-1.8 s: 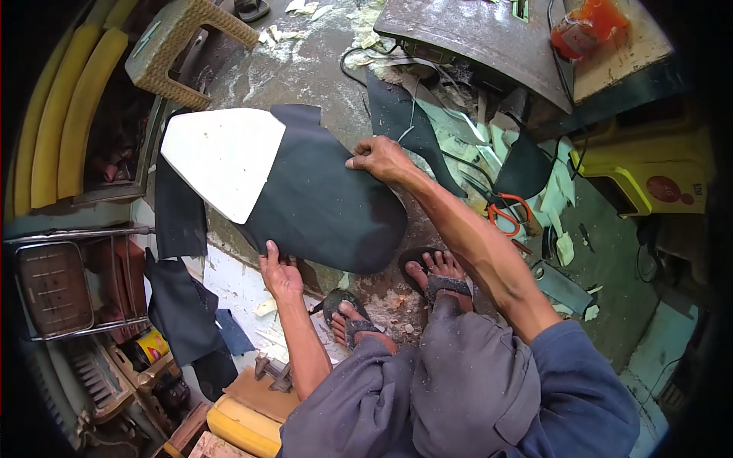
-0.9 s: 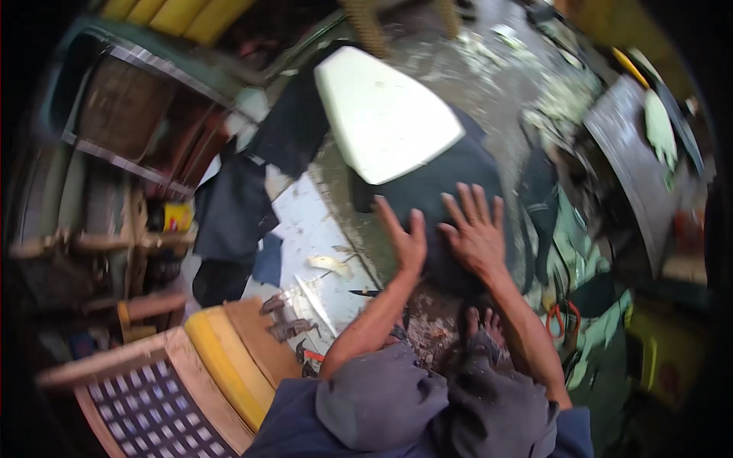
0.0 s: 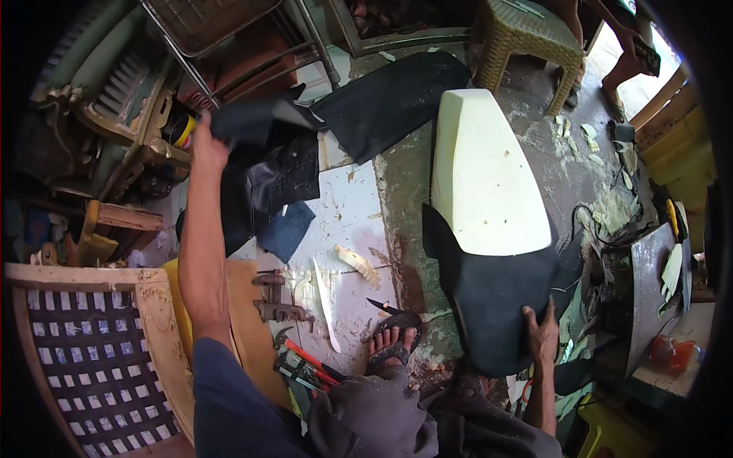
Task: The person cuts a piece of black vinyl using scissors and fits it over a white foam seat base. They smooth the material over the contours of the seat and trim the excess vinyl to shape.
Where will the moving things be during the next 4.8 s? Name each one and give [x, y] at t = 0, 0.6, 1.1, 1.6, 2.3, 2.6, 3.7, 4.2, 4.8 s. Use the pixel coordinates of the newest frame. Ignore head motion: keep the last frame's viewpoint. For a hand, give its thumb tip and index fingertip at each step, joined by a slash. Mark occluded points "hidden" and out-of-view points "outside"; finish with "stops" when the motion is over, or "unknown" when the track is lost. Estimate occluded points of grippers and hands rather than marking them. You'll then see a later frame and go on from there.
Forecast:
large tapered black vinyl panel: [258, 124] [467, 265] [487, 174] [481, 174] [487, 200] [475, 200] [514, 176] [537, 174] [541, 205]
left hand: [205, 113]/[212, 110] [403, 289]/[424, 283] [349, 140]/[354, 129] [404, 218]/[388, 186] [422, 209]/[397, 189] [429, 189]/[432, 196] [537, 197]/[533, 167] [573, 223]/[581, 189] [600, 169]/[581, 116]
right hand: [526, 310]/[548, 296] [546, 301]/[536, 285] [615, 170]/[600, 168] [588, 223]/[581, 224] [550, 217]/[568, 205] [524, 193]/[528, 190] [516, 219]/[527, 196] [526, 225]/[534, 208] [571, 235]/[572, 224]

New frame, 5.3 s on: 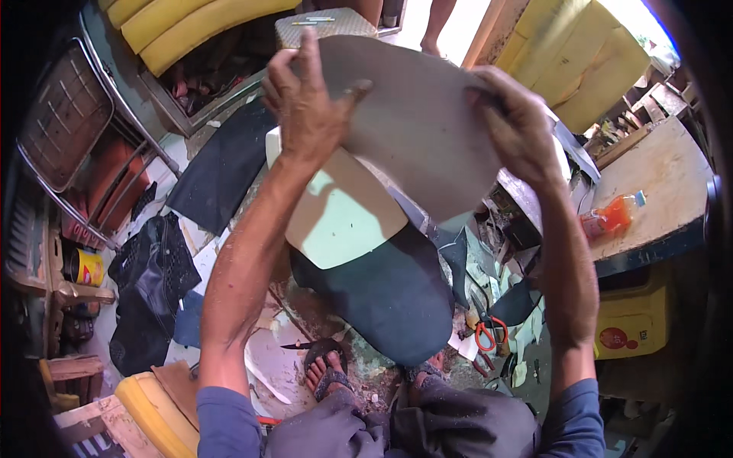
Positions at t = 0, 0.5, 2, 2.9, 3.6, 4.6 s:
rounded black vinyl panel: [389, 295] [389, 295] [389, 295] [345, 309] [338, 318] [358, 311]
large tapered black vinyl panel: [407, 126] [389, 108] [321, 204] [318, 196] [325, 201] [348, 196]
left hand: [358, 85]/[313, 36] outside/[247, 1] [293, 287]/[291, 272] [263, 218]/[279, 220] [268, 215]/[277, 221] [191, 290]/[174, 283]
right hand: [477, 101]/[466, 77] [510, 9]/[511, 6] [422, 216]/[415, 201] [370, 210]/[388, 209] [390, 230]/[396, 232] unknown

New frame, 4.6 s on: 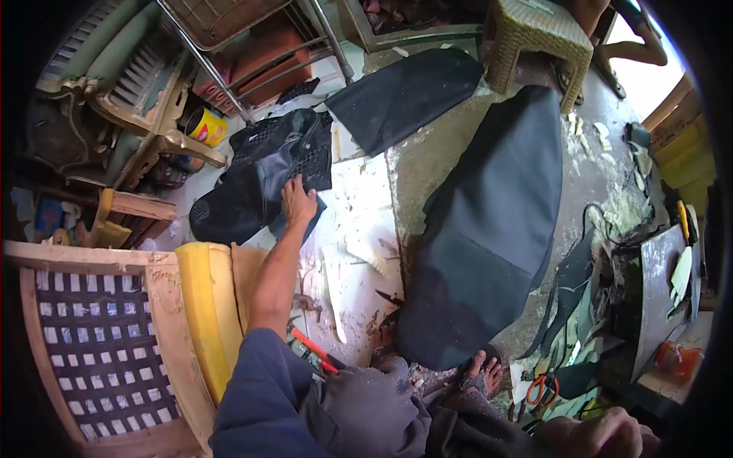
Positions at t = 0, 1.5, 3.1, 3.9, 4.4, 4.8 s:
rounded black vinyl panel: [458, 303] [458, 303] [458, 303] [458, 303] [458, 303] [512, 239]
checkered black vinyl strip: [307, 155] [293, 139] [458, 328] [491, 239] [437, 311] [457, 326]
left hand: [314, 190]/[300, 176] [301, 156]/[299, 155] [389, 293]/[398, 266] [469, 233]/[460, 227] [396, 282]/[394, 274] [438, 280]/[439, 265]

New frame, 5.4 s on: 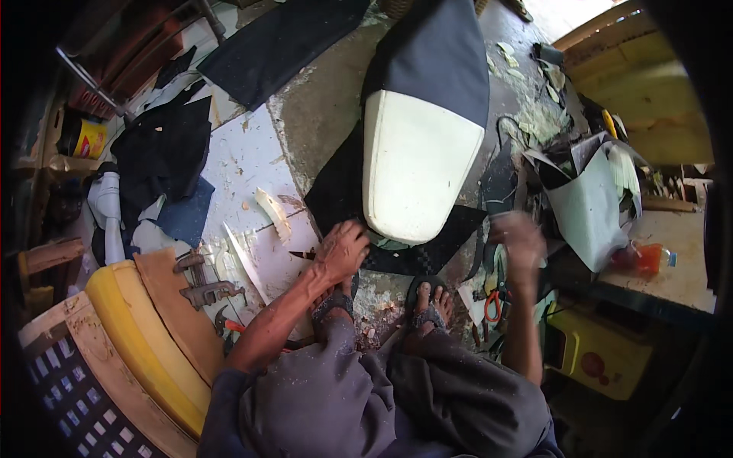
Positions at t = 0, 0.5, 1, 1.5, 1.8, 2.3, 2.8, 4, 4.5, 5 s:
checkered black vinyl strip: [395, 259] [391, 254] [398, 246] [399, 242] [399, 241] [408, 246] [414, 241] [453, 203] [431, 219] [407, 231]
left hand: [365, 250]/[369, 236] [359, 253]/[357, 243] [350, 232]/[346, 223] [351, 225]/[349, 216] [349, 233]/[346, 222] [337, 220]/[335, 200] [322, 139]/[333, 136] [336, 115]/[344, 109] [339, 109]/[345, 103] [332, 105]/[320, 92]
right hand: [509, 234]/[506, 226] [412, 272]/[415, 261] [429, 256]/[436, 253] [441, 253]/[446, 246] [442, 255]/[446, 247] [456, 230]/[454, 221] [481, 194]/[476, 190] [495, 159]/[493, 150] [476, 141]/[476, 133] [471, 137]/[478, 136]

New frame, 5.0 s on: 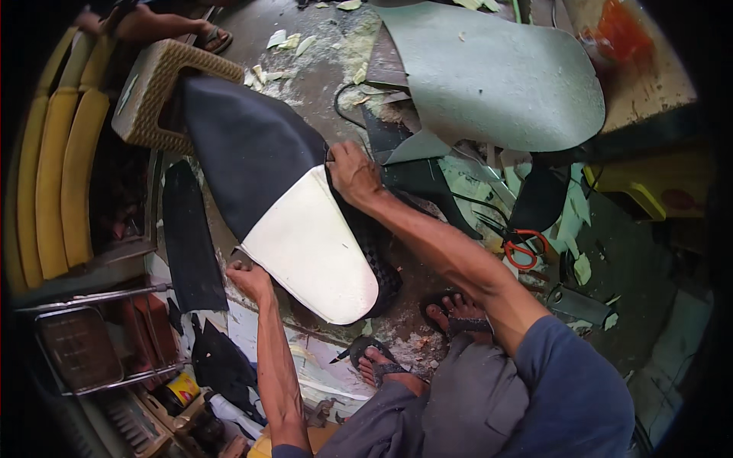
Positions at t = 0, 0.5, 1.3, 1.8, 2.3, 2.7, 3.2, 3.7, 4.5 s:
white foam motorcycle seat base: [298, 229] [303, 231] [171, 204] [167, 194] [130, 226] [236, 240] [321, 260] stops
large tapered black vinyl panel: [252, 151] [252, 151] [211, 92] [200, 105] [205, 117] [209, 126] [260, 166] [260, 159] [260, 159]
checkered black vinyl strip: [384, 275] [379, 273] [218, 237] [214, 213] [117, 173] [345, 289] [428, 307] [429, 302] [412, 305]
left hand: [251, 259]/[238, 260] [258, 253]/[267, 245] [152, 244]/[163, 223] [136, 242]/[143, 226] [129, 245]/[134, 233] [212, 265]/[219, 245] [284, 257]/[297, 239] [286, 252]/[297, 254] [294, 254]/[296, 258]
right hand: [329, 165]/[333, 154] [325, 162]/[335, 166] [255, 93]/[275, 110] [248, 87]/[262, 102] [220, 79]/[226, 94] [298, 128]/[297, 144] [370, 157]/[366, 170] [379, 154]/[378, 171] [384, 159]/[395, 163]

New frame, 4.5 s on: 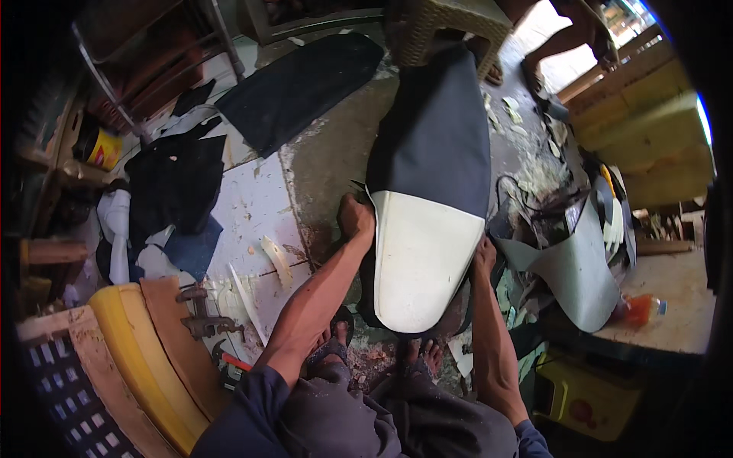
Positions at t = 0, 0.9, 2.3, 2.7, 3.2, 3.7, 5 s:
rounded black vinyl panel: [575, 269] [575, 269] [575, 269] [575, 269] [575, 269] [575, 269] [540, 93]
checkered black vinyl strip: [384, 324] [419, 325] [375, 320] [379, 321] [436, 337] [424, 327] [424, 332]
left hand: [359, 199]/[352, 202] [342, 188]/[341, 192] [370, 184]/[385, 187] [368, 184]/[382, 186] [376, 186]/[385, 190] [346, 170]/[341, 178] [501, 98]/[499, 63]
right hand: [477, 230]/[470, 237] [476, 224]/[477, 230] [489, 217]/[469, 215] [486, 213]/[465, 213] [481, 215]/[468, 231] [518, 255]/[516, 255] [611, 173]/[609, 146]

